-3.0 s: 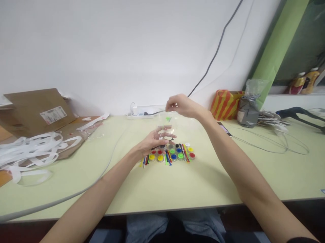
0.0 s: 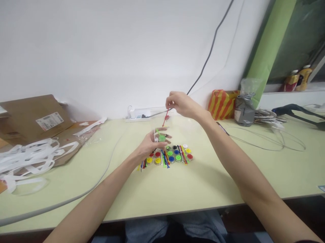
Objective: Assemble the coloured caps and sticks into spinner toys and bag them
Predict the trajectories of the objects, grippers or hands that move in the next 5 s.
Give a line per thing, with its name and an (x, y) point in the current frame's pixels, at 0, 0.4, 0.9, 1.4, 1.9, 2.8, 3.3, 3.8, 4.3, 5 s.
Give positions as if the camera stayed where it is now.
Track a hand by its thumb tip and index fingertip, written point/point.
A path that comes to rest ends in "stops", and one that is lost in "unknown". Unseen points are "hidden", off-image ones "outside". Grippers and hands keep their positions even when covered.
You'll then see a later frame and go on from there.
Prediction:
clear plastic bag: (162, 130) (162, 131) (145, 124) (150, 126) (160, 129) (157, 127) (156, 128) (158, 130) (161, 130) (163, 133)
green spinner toy: (161, 138) (162, 137) (146, 129) (151, 130) (162, 136) (158, 132) (157, 132) (159, 137) (162, 138) (164, 141)
red spinner toy: (167, 117) (159, 129) (142, 125) (147, 126) (160, 128) (155, 125) (154, 126) (159, 129) (160, 130) hidden
blue spinner toy: hidden hidden (162, 129) (162, 129) (173, 102) (152, 129) (151, 131) (155, 133) (157, 134) (159, 137)
yellow spinner toy: hidden hidden (167, 126) (167, 126) (167, 126) (167, 126) (169, 126) (173, 99) (168, 122) (166, 129)
left hand: (169, 144)/(167, 130) (168, 145)/(168, 130) (154, 132)/(148, 125) (157, 134)/(151, 125) (168, 141)/(164, 129) (165, 137)/(158, 124) (165, 137)/(158, 127) (168, 141)/(162, 129) (169, 142)/(164, 128) (172, 145)/(168, 130)
right hand: (170, 106)/(168, 110) (161, 117)/(160, 119) (170, 123)/(166, 123) (170, 132)/(167, 133) (180, 96)/(177, 96) (167, 106)/(163, 108) (174, 125)/(171, 125) (177, 93)/(175, 90) (169, 113)/(167, 112) (163, 120)/(163, 119)

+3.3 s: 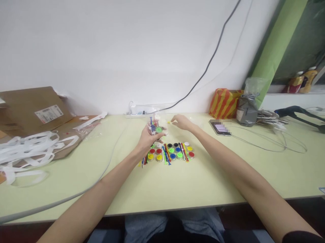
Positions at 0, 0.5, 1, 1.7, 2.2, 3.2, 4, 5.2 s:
clear plastic bag: (157, 124) (160, 127) (163, 127) (165, 130) (164, 132) (165, 129) (166, 123) (176, 138)
green spinner toy: (159, 129) (161, 134) (163, 134) (166, 137) (165, 138) hidden (166, 129) (178, 147)
red spinner toy: (156, 123) (160, 126) (162, 127) hidden hidden hidden (163, 123) (174, 137)
blue spinner toy: (153, 128) (156, 130) (158, 131) (161, 133) (160, 133) (161, 132) (159, 124) (171, 138)
yellow spinner toy: (170, 123) (176, 96) (170, 118) (168, 125) (166, 127) (168, 125) (170, 121) (184, 143)
black spinner toy: hidden hidden hidden hidden hidden (166, 143) (165, 135) hidden
left hand: (166, 134)/(160, 124) (169, 138)/(164, 126) (171, 139)/(166, 125) (174, 142)/(170, 127) (174, 141)/(170, 127) (171, 136)/(169, 126) (167, 131)/(163, 121) (169, 131)/(173, 141)
right hand: (175, 122)/(172, 123) (181, 90)/(179, 86) (172, 109)/(170, 108) (166, 116)/(165, 116) (168, 118)/(168, 117) (173, 122)/(168, 118) (171, 109)/(171, 111) (187, 123)/(185, 123)

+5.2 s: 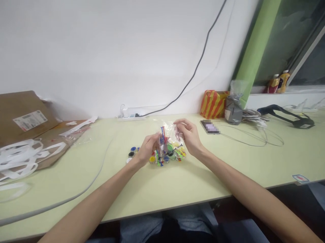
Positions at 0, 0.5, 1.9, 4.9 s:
clear plastic bag: (168, 140) (169, 148) (177, 121) (144, 130)
left hand: (161, 133)/(166, 142) (158, 132)/(159, 129) (160, 141)/(160, 137) unknown
right hand: (177, 125)/(176, 125) (176, 128)/(176, 130) (176, 116)/(176, 116) (192, 150)/(185, 138)

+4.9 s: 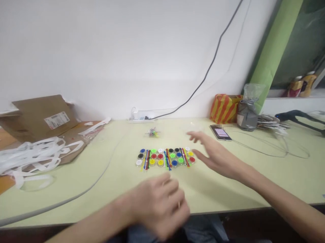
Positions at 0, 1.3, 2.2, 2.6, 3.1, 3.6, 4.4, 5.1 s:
white cap: (187, 148) hidden (190, 146) (177, 143) (173, 144) (176, 145) stops
right hand: (202, 155)/(195, 143) (190, 144)/(184, 142) (191, 144)/(191, 145) (178, 140)/(178, 142) (185, 150)/(184, 152) stops

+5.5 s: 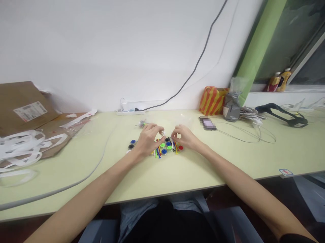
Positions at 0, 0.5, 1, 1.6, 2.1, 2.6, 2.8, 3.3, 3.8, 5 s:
white cap: (163, 132) (165, 133) (164, 132) (165, 132) (164, 135) (162, 132) (161, 124) (164, 130) stops
white stick: (173, 140) (175, 130) (166, 131) (166, 131) (165, 135) (163, 132) (162, 124) (167, 130) stops
yellow cap: (179, 143) (179, 143) (179, 143) (179, 143) (179, 143) (179, 143) (179, 143) (179, 143) (183, 139) (172, 132)
left hand: (164, 136)/(164, 133) (165, 137)/(165, 134) (164, 134)/(163, 134) (164, 135)/(164, 134) (162, 136)/(164, 136) (164, 134)/(162, 134) (160, 133)/(161, 126) (156, 132)/(161, 125) (157, 133)/(161, 122) (169, 139)/(170, 133)
right hand: (172, 138)/(172, 139) (179, 125)/(178, 127) (166, 123)/(168, 126) (167, 131)/(168, 131) (167, 135)/(168, 139) (163, 131)/(164, 132) (162, 127)/(163, 128) (172, 133)/(172, 134) (183, 140)/(183, 140) (174, 134)/(174, 134)

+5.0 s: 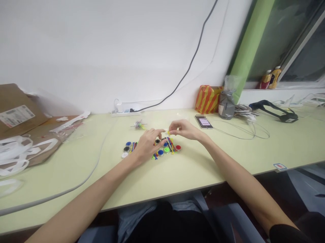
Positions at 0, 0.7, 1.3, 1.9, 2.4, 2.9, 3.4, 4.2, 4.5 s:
yellow cap: (168, 133) (162, 137) (163, 138) (163, 138) (163, 138) (163, 137) (162, 133) (159, 131) (159, 130)
yellow stick: hidden (173, 146) (173, 146) (172, 145) (172, 143) (171, 135) (156, 131) (155, 127) (157, 131)
left hand: (165, 140)/(166, 133) (164, 140)/(162, 140) (165, 141)/(163, 139) (165, 141)/(163, 139) (165, 142)/(164, 139) (166, 140)/(164, 137) (165, 137)/(162, 138) (163, 134)/(163, 139) (162, 133)/(163, 139)
right hand: (170, 135)/(171, 134) (174, 143)/(171, 145) (174, 144)/(173, 145) (175, 144)/(171, 146) (175, 145)/(172, 149) (172, 135)/(172, 137) (161, 132)/(165, 132) stops

